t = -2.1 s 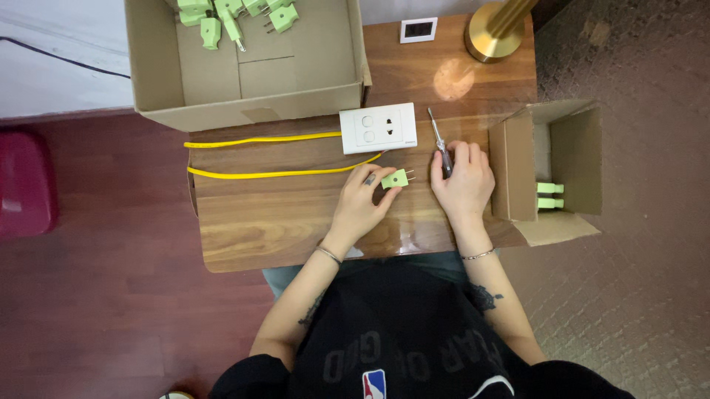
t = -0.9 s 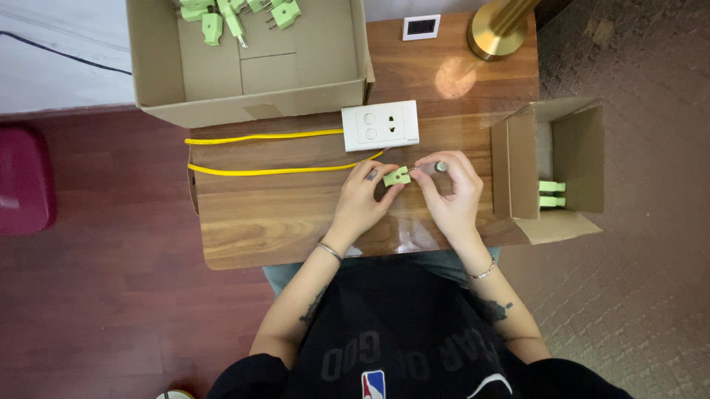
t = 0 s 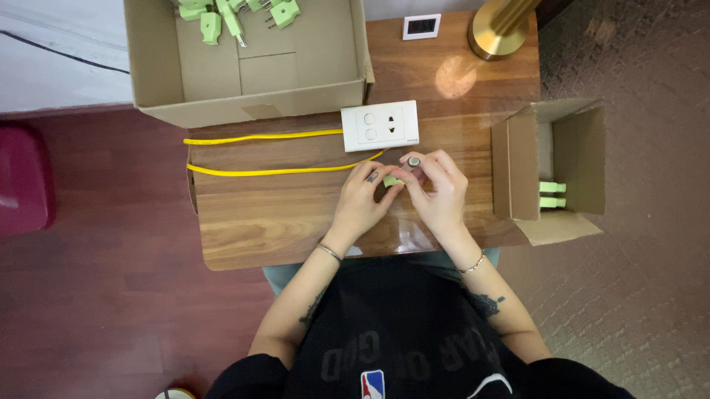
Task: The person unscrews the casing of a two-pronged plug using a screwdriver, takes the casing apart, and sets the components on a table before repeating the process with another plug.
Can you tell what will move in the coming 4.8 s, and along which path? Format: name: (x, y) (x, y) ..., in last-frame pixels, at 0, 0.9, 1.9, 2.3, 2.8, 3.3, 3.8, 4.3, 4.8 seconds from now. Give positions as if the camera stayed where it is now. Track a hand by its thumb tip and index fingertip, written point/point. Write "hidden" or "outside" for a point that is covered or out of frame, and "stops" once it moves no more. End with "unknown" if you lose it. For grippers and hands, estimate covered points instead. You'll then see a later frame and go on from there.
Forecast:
clear-handled screwdriver: (412, 164) (416, 167) (410, 170) (408, 174) (410, 183) (409, 165) (410, 174) (406, 178) (407, 167)
right hand: (395, 168)/(401, 161) (421, 171)/(399, 141) (399, 183)/(396, 157) (401, 180)/(399, 172) (392, 195)/(399, 173) (414, 174)/(395, 153) (397, 184)/(402, 169) (389, 196)/(400, 165) (408, 171)/(392, 163)

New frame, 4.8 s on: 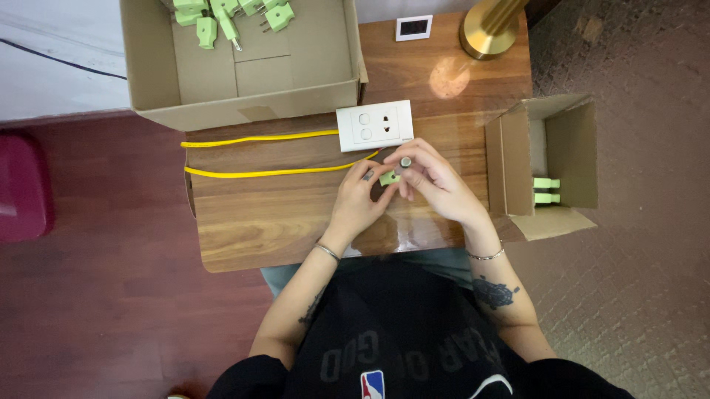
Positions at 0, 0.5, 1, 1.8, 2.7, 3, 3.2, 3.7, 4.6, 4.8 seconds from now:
clear-handled screwdriver: (403, 165) (410, 170) (403, 165) (402, 165) (401, 174) (399, 175) (403, 170) (407, 168) (454, 142) (444, 138)
right hand: (404, 169)/(388, 162) (387, 183)/(396, 165) (400, 174)/(385, 150) (408, 166)/(385, 160) (399, 180)/(387, 166) (401, 176)/(389, 171) (403, 178)/(392, 159) (398, 175)/(399, 162) (453, 150)/(463, 150) (446, 156)/(450, 148)

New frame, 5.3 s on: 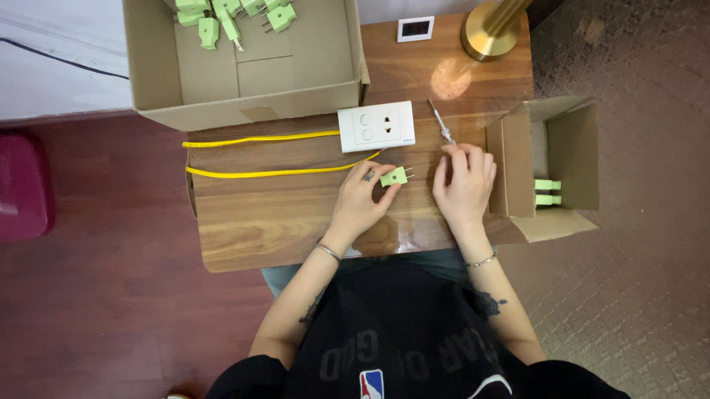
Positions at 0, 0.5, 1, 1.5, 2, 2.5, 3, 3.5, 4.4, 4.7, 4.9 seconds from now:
metal plug prong: (408, 168) (409, 171) (408, 170) (409, 169) (410, 168) (409, 169) (408, 168) (409, 167) (407, 183) stops
metal plug prong: (410, 175) (410, 179) (409, 177) (410, 176) (411, 175) (410, 176) (409, 175) (410, 174) (408, 191) stops
left hand: (397, 187)/(395, 170) (396, 187)/(394, 169) (393, 186)/(392, 168) (394, 187)/(392, 168) (396, 186)/(392, 168) (394, 187)/(392, 168) (395, 186)/(392, 169) (395, 185)/(392, 167) (390, 199)/(392, 180) stops
right hand: (446, 162)/(445, 152) (423, 168)/(418, 161) (421, 181)/(422, 181) (632, 384)/(559, 360) (591, 331)/(541, 318) (544, 280)/(520, 276) (551, 295)/(528, 289) outside/(544, 372) (413, 180)/(407, 172) (401, 194)/(402, 176) (397, 196)/(400, 176)

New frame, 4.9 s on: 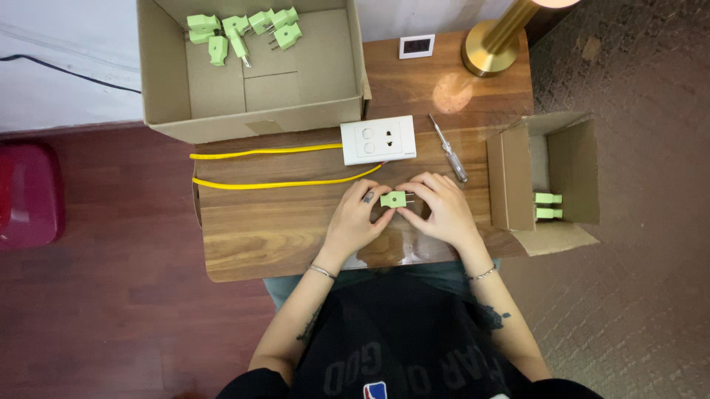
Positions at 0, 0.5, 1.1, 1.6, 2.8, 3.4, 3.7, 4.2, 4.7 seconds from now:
green plug cover: (394, 198) (393, 199) (397, 198) (412, 172) (403, 186) (408, 176) (410, 175) stops
right hand: (398, 209)/(400, 191) (400, 211)/(400, 193) (402, 209)/(401, 191) (419, 184)/(421, 163) (410, 188)/(405, 184) (417, 184)/(411, 181) (416, 185)/(412, 181) (416, 191)/(413, 187) (411, 196)/(411, 196)

